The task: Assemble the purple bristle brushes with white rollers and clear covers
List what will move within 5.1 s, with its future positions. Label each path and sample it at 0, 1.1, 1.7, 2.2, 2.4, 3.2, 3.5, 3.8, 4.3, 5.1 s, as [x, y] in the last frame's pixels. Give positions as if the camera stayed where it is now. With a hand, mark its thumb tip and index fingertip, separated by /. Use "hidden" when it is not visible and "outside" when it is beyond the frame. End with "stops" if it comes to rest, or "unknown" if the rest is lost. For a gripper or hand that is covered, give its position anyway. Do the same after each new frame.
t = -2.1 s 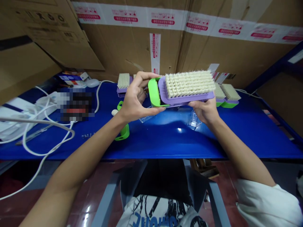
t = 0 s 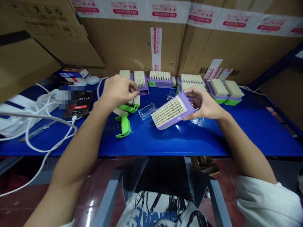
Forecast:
purple bristle brush: [172, 112] [167, 118] [167, 118] [176, 106] [175, 105] [179, 114] [179, 113] [178, 112] [172, 110] [173, 117]
white roller with green ends: [118, 112] [119, 108] [186, 95] [204, 80] [201, 80] [196, 96] [196, 95] [189, 91] [178, 93] [186, 93]
left hand: [138, 91]/[135, 91] [122, 112]/[120, 96] [181, 107]/[179, 87] [173, 116]/[186, 84] [177, 115]/[179, 85] [184, 119]/[185, 93] [183, 120]/[183, 93] [182, 118]/[180, 90] [186, 117]/[178, 85] [178, 101]/[187, 93]
right hand: [184, 122]/[184, 97] [185, 99]/[186, 75] [179, 103]/[177, 91] [199, 85]/[203, 74] [197, 90]/[201, 73] [190, 101]/[183, 92] [188, 101]/[184, 90] [185, 98]/[184, 86] [185, 97]/[186, 86] [176, 112]/[190, 101]

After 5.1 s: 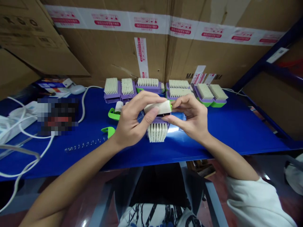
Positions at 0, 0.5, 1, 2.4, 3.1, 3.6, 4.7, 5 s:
purple bristle brush: [157, 127] [157, 129] [158, 129] [156, 128] [155, 128] [154, 130] [152, 129] [149, 126]
left hand: [161, 111]/[169, 103] [165, 113]/[175, 105] [167, 111]/[178, 106] [165, 111]/[172, 110] [164, 108]/[173, 105] [161, 110]/[172, 107] [167, 122]/[159, 99] [167, 120]/[153, 100]
right hand: [160, 122]/[174, 109] [158, 124]/[170, 113] [161, 119]/[173, 112] [160, 116]/[169, 110] [161, 114]/[169, 109] [166, 112]/[170, 111] [161, 116]/[170, 103] [164, 113]/[174, 106]

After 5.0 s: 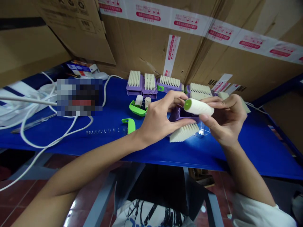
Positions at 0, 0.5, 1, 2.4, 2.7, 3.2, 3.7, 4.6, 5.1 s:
white roller with green ends: [199, 107] [200, 100] [195, 112] [197, 112] [195, 113] [192, 112] [187, 108] [184, 107] [183, 106]
left hand: [202, 125]/[189, 101] [201, 124]/[186, 101] [198, 123]/[184, 104] [199, 123]/[181, 110] [197, 123]/[180, 111] [201, 125]/[182, 107] [194, 118]/[192, 104] [200, 110]/[193, 109] [189, 111]/[196, 106]
right hand: [201, 117]/[212, 111] [199, 114]/[193, 91] [195, 115]/[181, 110] [194, 115]/[183, 115] [196, 115]/[184, 115] [197, 113]/[182, 112] [186, 122]/[200, 109] [185, 116]/[194, 115] [185, 117]/[193, 99]

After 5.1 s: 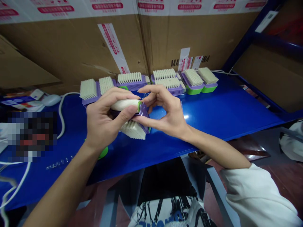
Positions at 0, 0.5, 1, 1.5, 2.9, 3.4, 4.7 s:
purple bristle brush: [135, 125] [135, 119] [138, 121] [140, 118] [143, 119] [144, 120] hidden
white roller with green ends: [127, 105] [134, 99] [134, 100] [138, 97] [140, 97] [140, 98] hidden
clear plastic cover: [174, 115] [174, 115] [174, 115] [174, 92] [130, 99] [136, 100] [125, 23]
left hand: [139, 107]/[141, 100] [135, 120]/[126, 86] [141, 131]/[133, 94] [147, 132]/[136, 88] [147, 128]/[131, 85] [148, 129]/[135, 87] unknown
right hand: [132, 117]/[137, 92] [139, 112]/[147, 89] [165, 106]/[170, 95] [175, 102]/[170, 89] [125, 111]/[113, 104] [133, 111]/[122, 97] outside/[131, 33]

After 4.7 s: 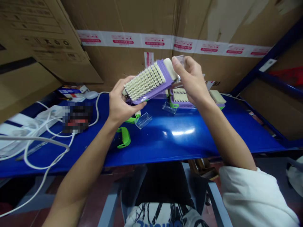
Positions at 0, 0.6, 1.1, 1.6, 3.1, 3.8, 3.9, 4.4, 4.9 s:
purple bristle brush: hidden [158, 101] [151, 96] [153, 98] [155, 80] [150, 95] [151, 98] [152, 98] [155, 99]
green end cap: hidden hidden hidden hidden [145, 91] [145, 104] stops
white roller with green ends: hidden [178, 99] [172, 96] [176, 99] hidden hidden hidden hidden [167, 100]
clear plastic cover: [179, 67] [178, 98] [180, 95] [186, 94] hidden hidden hidden hidden [168, 100]
right hand: [172, 54]/[173, 66] [178, 92]/[169, 88] [176, 102]/[177, 82] [181, 100]/[179, 94] [160, 92]/[150, 69] [159, 104]/[152, 89] [156, 107]/[149, 91] [156, 106]/[152, 90] [203, 96]/[222, 81]

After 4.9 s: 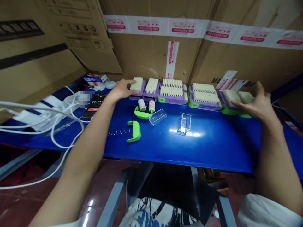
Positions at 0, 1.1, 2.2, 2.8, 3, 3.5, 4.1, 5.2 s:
purple bristle brush: [137, 87] [133, 68] [151, 80] [166, 92] [170, 94] [182, 113] [182, 113] [173, 114]
green end cap: [135, 131] [133, 132] [220, 94] [230, 90] [215, 97] [196, 112] [197, 116] [151, 125]
left hand: [139, 93]/[134, 83] [126, 57]/[136, 65] [152, 78]/[152, 76] [169, 106]/[161, 83] [171, 108]/[164, 87] [179, 122]/[184, 105] [180, 124]/[184, 108] [176, 95]/[172, 87]
right hand: [229, 97]/[259, 81] [132, 137]/[121, 131] [205, 109]/[232, 75] [219, 108]/[231, 70] [206, 116]/[216, 78] [186, 129]/[186, 98] [180, 127]/[186, 97] [191, 125]/[185, 119]

